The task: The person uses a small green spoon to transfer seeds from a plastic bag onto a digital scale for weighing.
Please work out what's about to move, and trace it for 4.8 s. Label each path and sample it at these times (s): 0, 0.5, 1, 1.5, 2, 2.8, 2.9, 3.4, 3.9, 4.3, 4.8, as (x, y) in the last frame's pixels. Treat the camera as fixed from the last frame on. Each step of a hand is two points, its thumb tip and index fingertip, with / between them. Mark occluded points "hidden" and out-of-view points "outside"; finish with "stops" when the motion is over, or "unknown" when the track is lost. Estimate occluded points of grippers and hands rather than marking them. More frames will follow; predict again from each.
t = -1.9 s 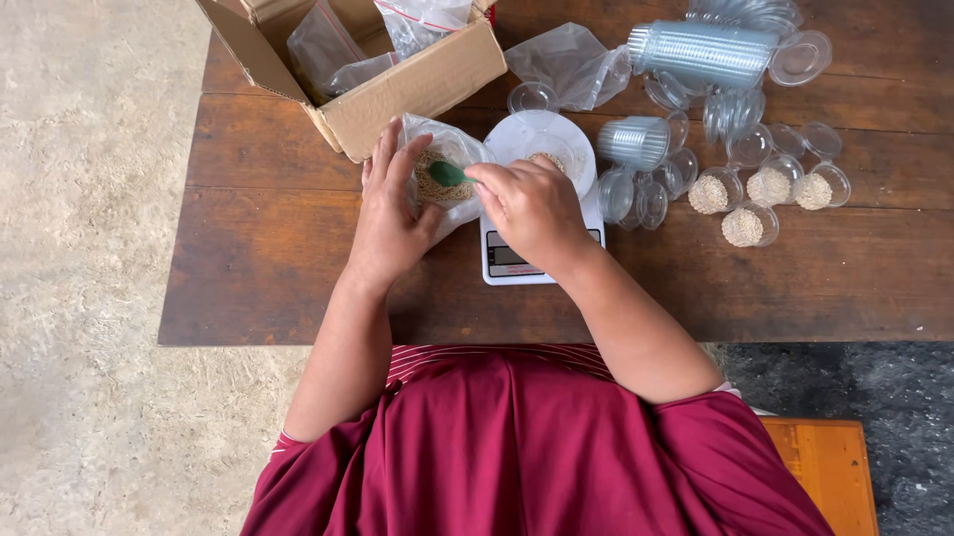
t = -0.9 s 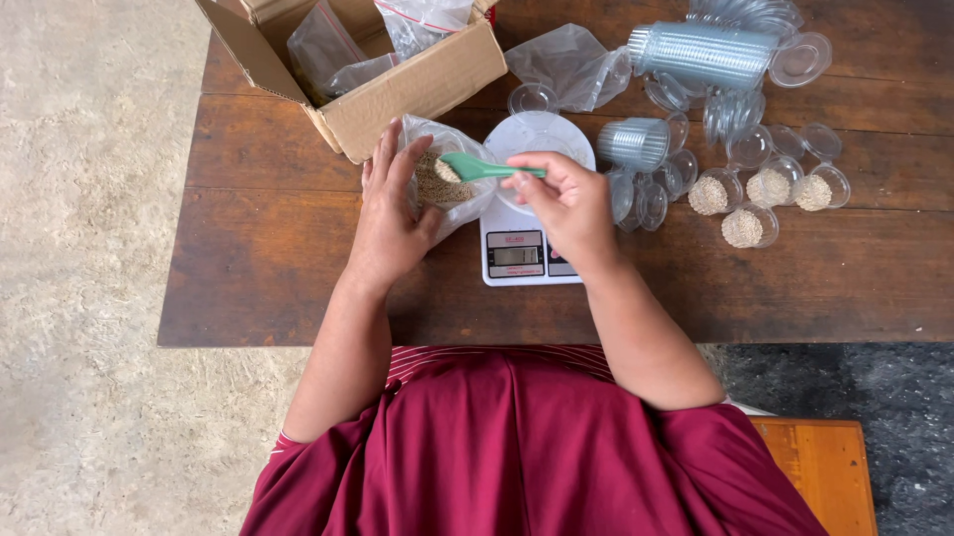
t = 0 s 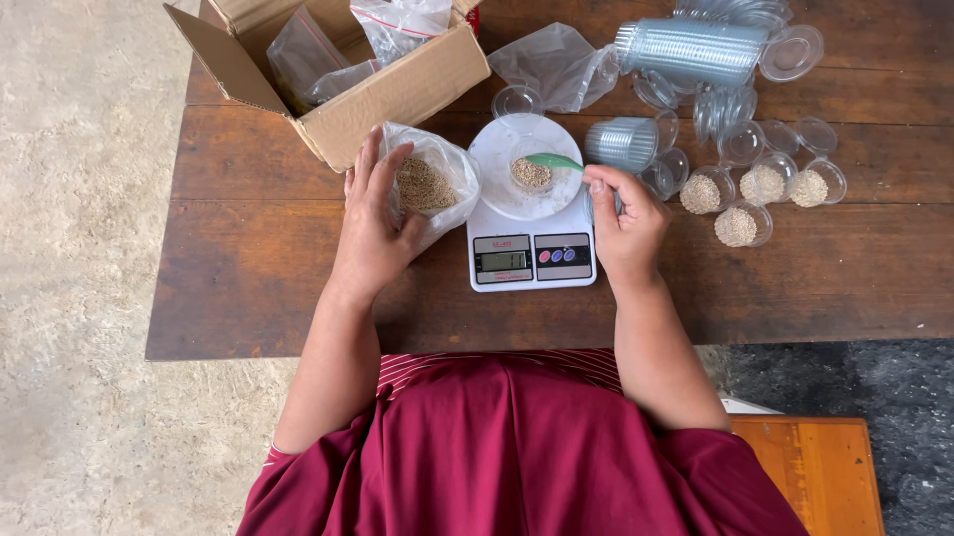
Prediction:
small green plastic spoon: (560, 161) (560, 160) (560, 150) (421, 177) (422, 185) (441, 183) (454, 180) (560, 163) (558, 157) (459, 172) (432, 188)
right hand: (597, 177)/(586, 169) (595, 177)/(587, 167) (589, 184)/(586, 165) (447, 193)/(432, 180) (448, 200)/(437, 192) (476, 192)/(462, 179) (492, 189)/(480, 175) (592, 179)/(584, 163) (589, 182)/(586, 166) (501, 180)/(488, 166) (466, 190)/(453, 181)

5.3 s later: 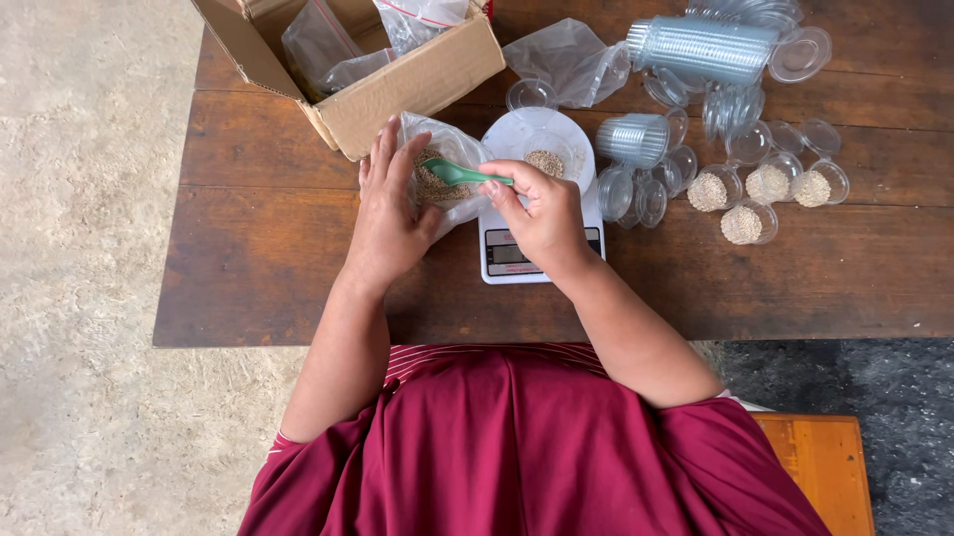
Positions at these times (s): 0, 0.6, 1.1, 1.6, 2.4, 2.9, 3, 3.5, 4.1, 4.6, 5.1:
small green plastic spoon: (461, 176) (467, 171) (573, 140) (576, 151) (440, 168) (457, 174) (462, 172) (573, 139) (576, 144) (496, 162) (445, 186)
right hand: (489, 182)/(478, 169) (500, 180)/(490, 166) (606, 156)/(602, 139) (607, 172)/(599, 162) (473, 182)/(461, 170) (491, 180)/(479, 168) (499, 177)/(488, 164) (606, 152)/(602, 136) (609, 164)/(600, 155) (538, 177)/(530, 160) (471, 194)/(461, 183)

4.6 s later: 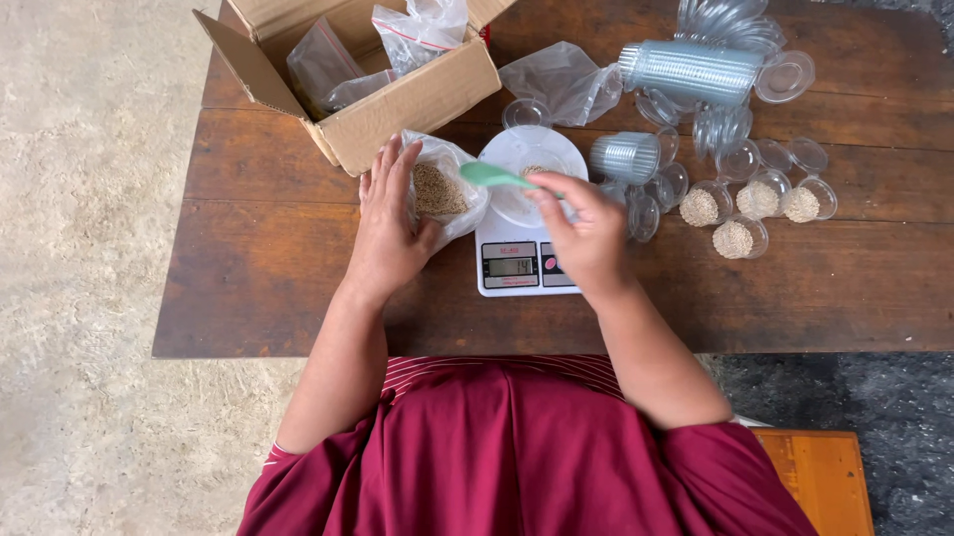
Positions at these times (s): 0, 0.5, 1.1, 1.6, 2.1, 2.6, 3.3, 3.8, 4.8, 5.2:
small green plastic spoon: (493, 176) (444, 199) (463, 190) (549, 168) (573, 173) (565, 173) (441, 194) (459, 190) (575, 167) (571, 157)
right hand: (535, 190)/(527, 175) (470, 207)/(460, 196) (492, 198)/(484, 187) (585, 178)/(579, 164) (602, 185)/(598, 175) (597, 186)/(591, 177) (470, 206)/(461, 197) (491, 197)/(480, 186) (606, 181)/(603, 169) (604, 180)/(595, 172)

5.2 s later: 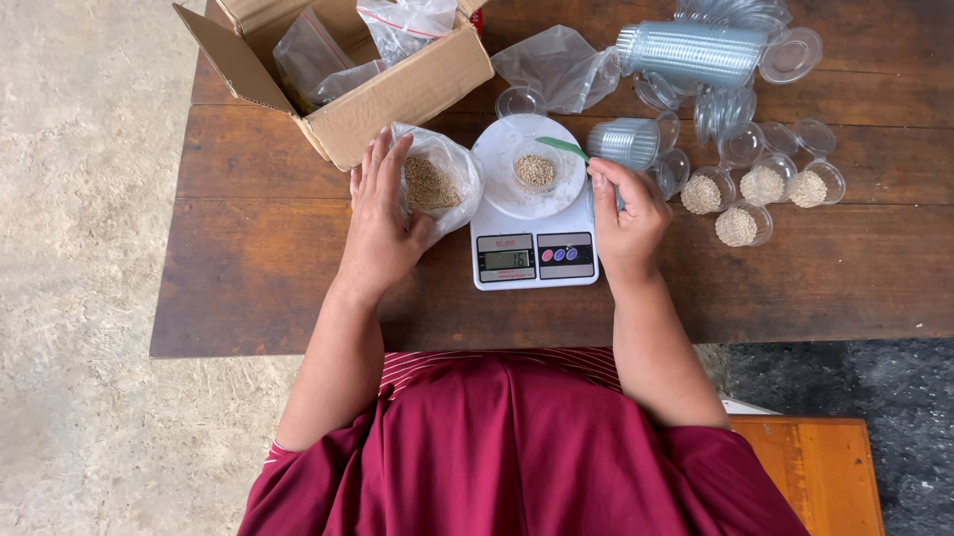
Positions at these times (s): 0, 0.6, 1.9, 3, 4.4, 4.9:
small green plastic spoon: (565, 146) (525, 162) (450, 181) (531, 157) (523, 165) (431, 191)
right hand: (600, 168)/(591, 160) (561, 182)/(552, 172) (484, 180)/(475, 174) (581, 159)/(570, 150) (571, 166)/(567, 151) (460, 200)/(448, 196)

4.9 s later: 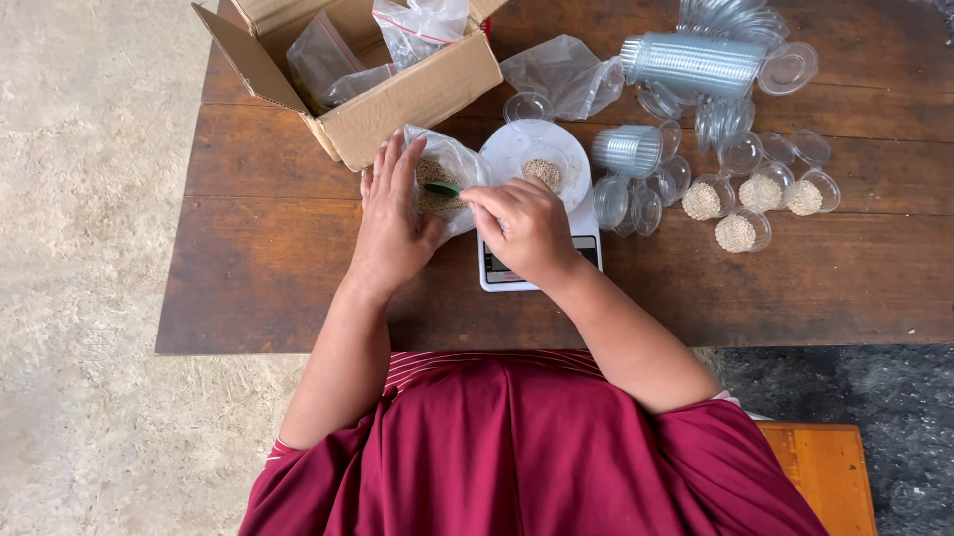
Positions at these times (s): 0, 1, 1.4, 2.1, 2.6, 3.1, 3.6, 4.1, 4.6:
small green plastic spoon: (444, 189) (475, 174) (480, 171) (576, 158) (574, 163) (572, 163) (572, 159) (573, 160) (483, 183)
right hand: (472, 199)/(461, 194) (507, 185)/(498, 175) (518, 177)/(508, 169) (613, 173)/(605, 162) (603, 180)/(597, 171) (603, 180)/(594, 173) (601, 181)/(592, 176) (604, 184)/(599, 172) (524, 203)/(510, 191)

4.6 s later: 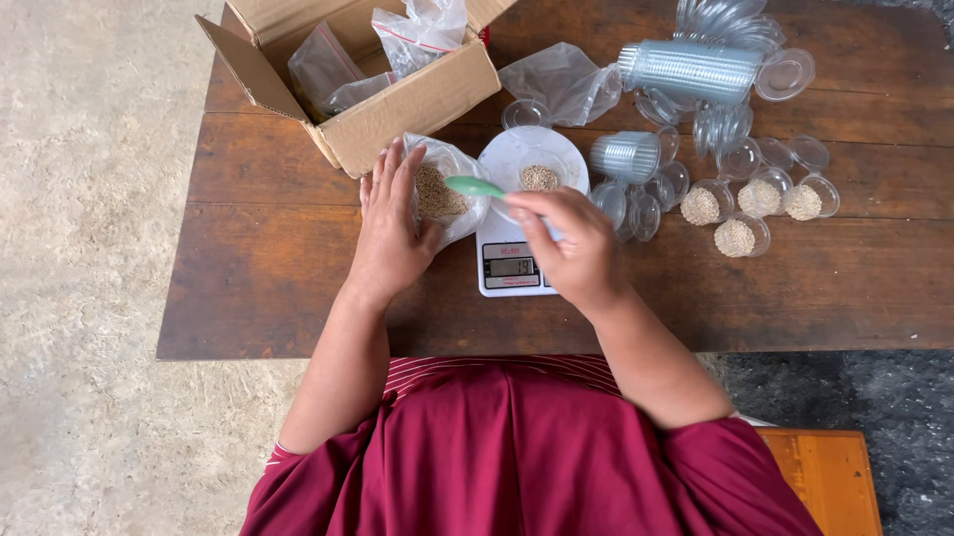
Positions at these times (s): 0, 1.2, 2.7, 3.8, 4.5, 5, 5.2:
small green plastic spoon: (480, 188) (464, 185) (563, 161) (439, 201) (477, 185) (570, 168) (571, 168)
right hand: (521, 207)/(507, 196) (497, 190)/(486, 181) (587, 179)/(576, 175) (462, 212)/(448, 202) (520, 183)/(505, 172) (615, 173)/(604, 161) (609, 173)/(599, 164)

